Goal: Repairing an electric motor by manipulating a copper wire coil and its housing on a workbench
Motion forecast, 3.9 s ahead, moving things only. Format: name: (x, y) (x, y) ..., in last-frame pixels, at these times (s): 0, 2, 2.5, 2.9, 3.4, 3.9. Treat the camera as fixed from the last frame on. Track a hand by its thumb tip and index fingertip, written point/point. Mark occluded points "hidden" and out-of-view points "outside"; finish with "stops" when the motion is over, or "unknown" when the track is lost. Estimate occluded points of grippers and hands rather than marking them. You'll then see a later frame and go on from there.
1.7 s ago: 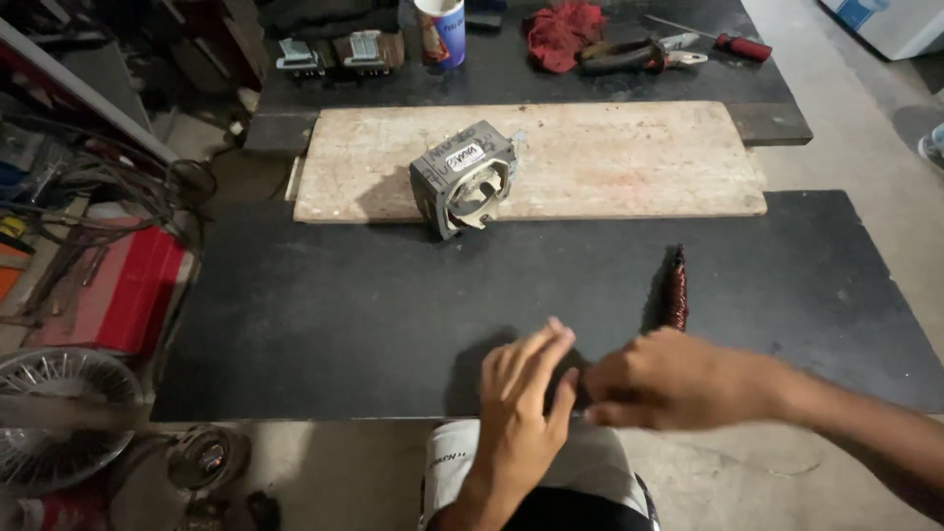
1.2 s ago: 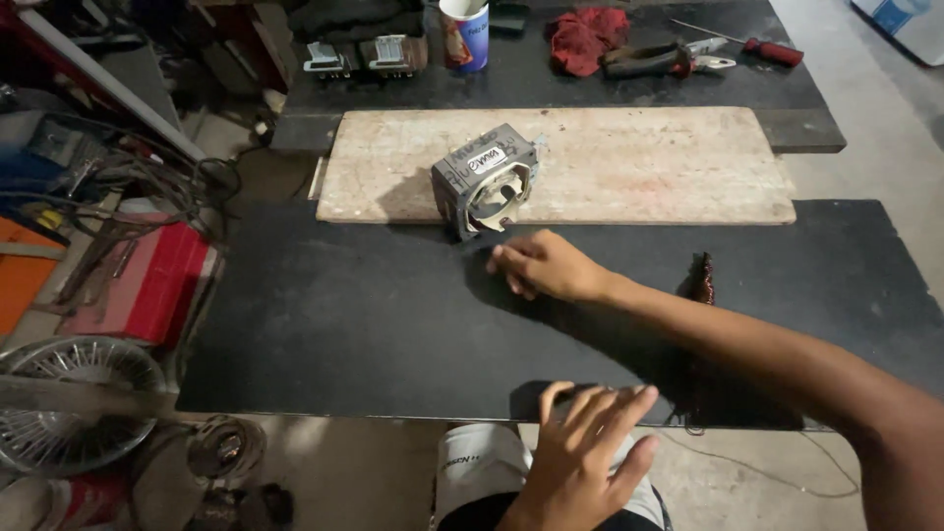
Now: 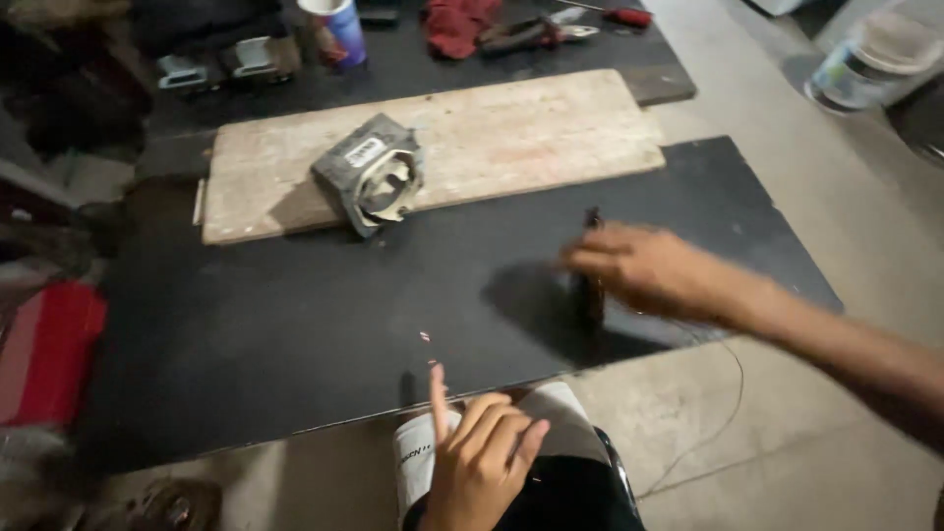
elongated copper wire coil: (594, 292) hidden outside outside outside outside
left hand: (545, 417)/(528, 432) outside outside outside outside outside

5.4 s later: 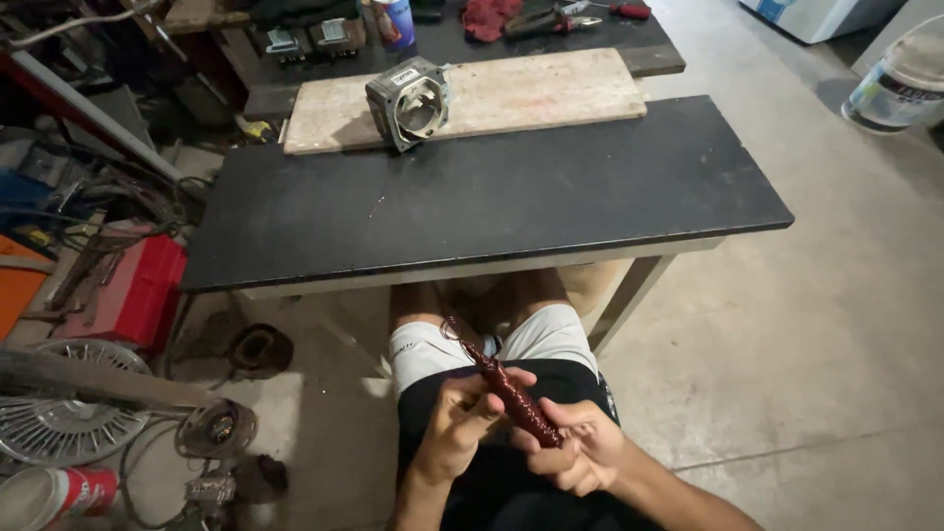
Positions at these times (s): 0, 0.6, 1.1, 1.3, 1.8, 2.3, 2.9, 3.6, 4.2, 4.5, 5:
elongated copper wire coil: (510, 394) (517, 382) (520, 384) (518, 381) (510, 379) (508, 366) (513, 369) (516, 375) (514, 368) (523, 378) (526, 374)
left hand: (503, 397)/(525, 379) (507, 383)/(523, 368) (508, 390)/(527, 372) (504, 380)/(512, 362) (497, 373)/(507, 354) (487, 367)/(514, 345) (497, 374)/(507, 371) (500, 377)/(503, 362) (502, 370)/(503, 368) (506, 376)/(526, 354) (508, 375)/(523, 375)
right hand: (543, 401)/(529, 442) (533, 380)/(531, 426) (539, 395)/(546, 434) (533, 380)/(515, 412) (530, 381)/(532, 415) (539, 389)/(542, 427) (551, 394)/(559, 436) (545, 387)/(558, 433) (547, 380)/(531, 416) (545, 385)/(555, 429) (549, 381)/(539, 423)

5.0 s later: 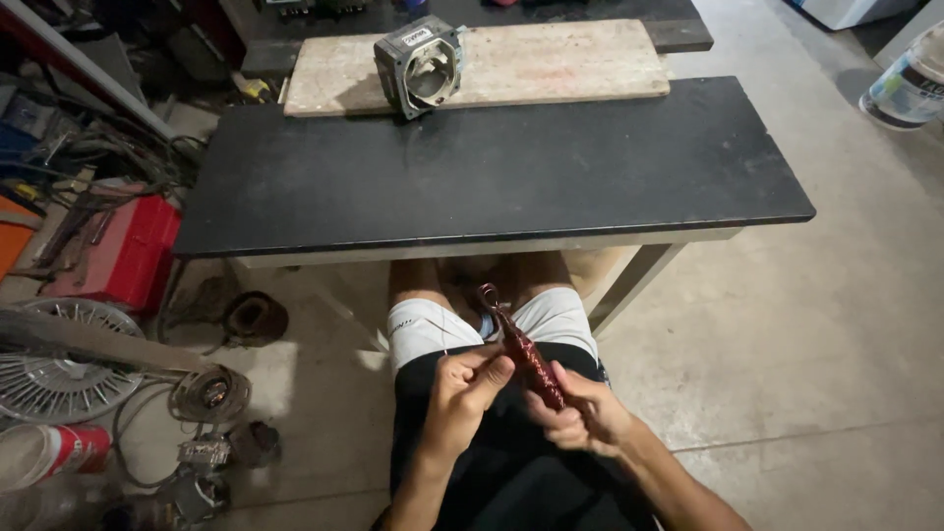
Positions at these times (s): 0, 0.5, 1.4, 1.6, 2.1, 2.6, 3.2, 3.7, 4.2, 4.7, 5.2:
elongated copper wire coil: (529, 358) (517, 349) (534, 380) (532, 373) (551, 348) (539, 291) (520, 271) (520, 246) (510, 228) (505, 215) (506, 214)
left hand: (514, 359)/(528, 360) (519, 362)/(527, 337) (523, 369)/(541, 356) (522, 365)/(535, 348) (542, 337)/(562, 330) (528, 270)/(541, 272) (508, 238)/(523, 238) (500, 216)/(514, 226) (498, 207)/(511, 209) (497, 202)/(513, 206) (506, 207)/(507, 214)
right hand: (553, 367)/(540, 408) (542, 370)/(523, 390) (548, 368)/(559, 425) (545, 365)/(533, 403) (564, 347)/(559, 392) (549, 291)/(549, 340) (518, 277)/(529, 316) (531, 242)/(521, 292) (529, 231)/(497, 257) (516, 230)/(499, 253) (524, 220)/(500, 232)

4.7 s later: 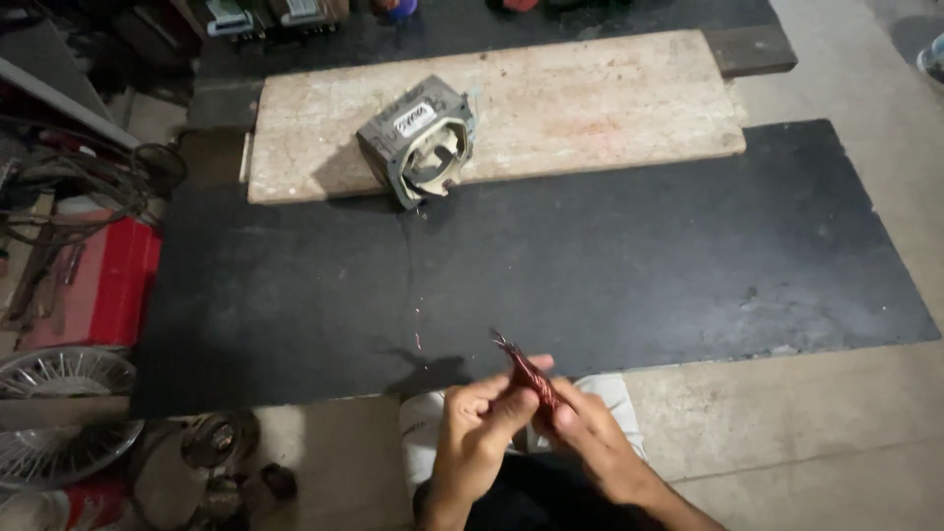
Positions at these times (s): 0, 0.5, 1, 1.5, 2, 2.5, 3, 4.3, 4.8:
elongated copper wire coil: (538, 385) (552, 399) (549, 436) (578, 428) (569, 402) (543, 385) (640, 350) (606, 312) (580, 270)
left hand: (532, 391)/(549, 374) (546, 409)/(542, 386) (507, 367)/(502, 400) (540, 413)/(568, 380) (534, 375)/(546, 377) (539, 395)/(518, 367) (504, 396)/(523, 364) (466, 193)/(454, 180) (497, 196)/(467, 158)
right hand: (555, 412)/(530, 417) (569, 420)/(531, 396) (574, 420)/(518, 409) (566, 399)/(533, 411) (567, 375)/(557, 422) (564, 397)/(540, 389) (602, 336)/(615, 335) (560, 323)/(517, 303) (568, 285)/(548, 256)

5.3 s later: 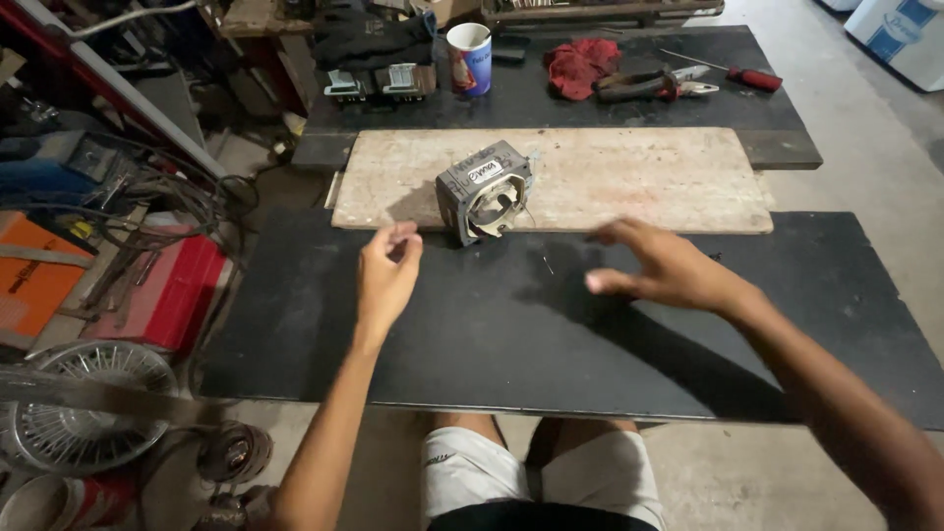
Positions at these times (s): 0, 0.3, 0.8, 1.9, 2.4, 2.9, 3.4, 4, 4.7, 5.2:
left hand: (419, 240)/(416, 228) (456, 222)/(429, 185) (428, 159)/(432, 176) (408, 196)/(415, 195) (504, 367)/(510, 352) (433, 460)/(442, 450) (447, 477)/(459, 475) (455, 456)/(468, 454) (455, 451)/(467, 451) (544, 352)/(535, 315)
right hand: (585, 290)/(592, 245) (524, 210)/(527, 203) (481, 235)/(482, 233) (702, 246)/(706, 254) (537, 271)/(519, 241) (504, 249)/(516, 250) (582, 205)/(606, 231) (584, 251)/(594, 197) (580, 280)/(555, 281) (561, 354)/(569, 359)

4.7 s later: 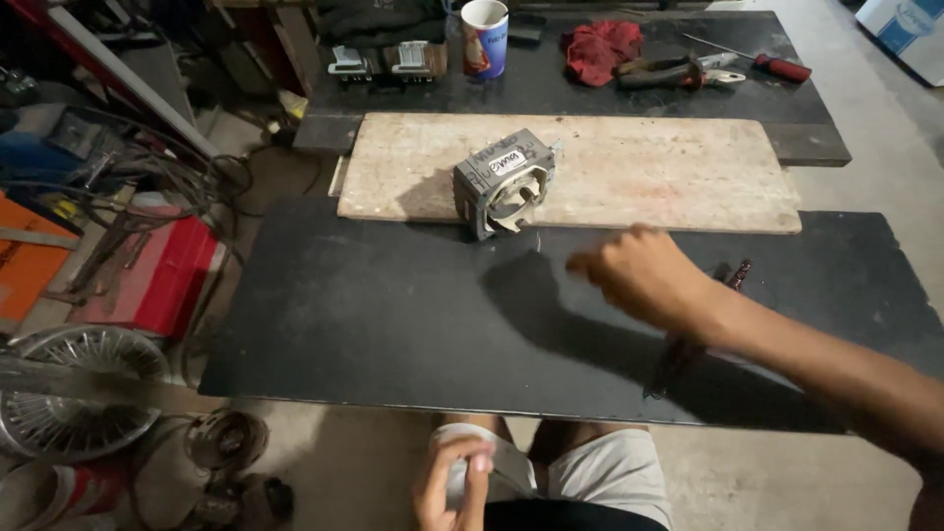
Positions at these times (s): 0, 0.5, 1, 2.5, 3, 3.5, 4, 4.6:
elongated copper wire coil: (693, 333) (693, 333) (693, 333) (693, 333) (693, 333) (693, 333) (734, 332) outside
left hand: (479, 453)/(491, 452) (573, 350)/(563, 311) (595, 365)/(574, 316) (495, 371)/(500, 355) (543, 378)/(535, 339) (631, 513)/(650, 513) outside/(639, 524) outside
right hand: (605, 273)/(579, 273) (590, 352)/(597, 357) (515, 248)/(514, 264) (599, 185)/(585, 211) (683, 372)/(708, 396) (759, 360)/(754, 349) (682, 336)/(706, 312) outside

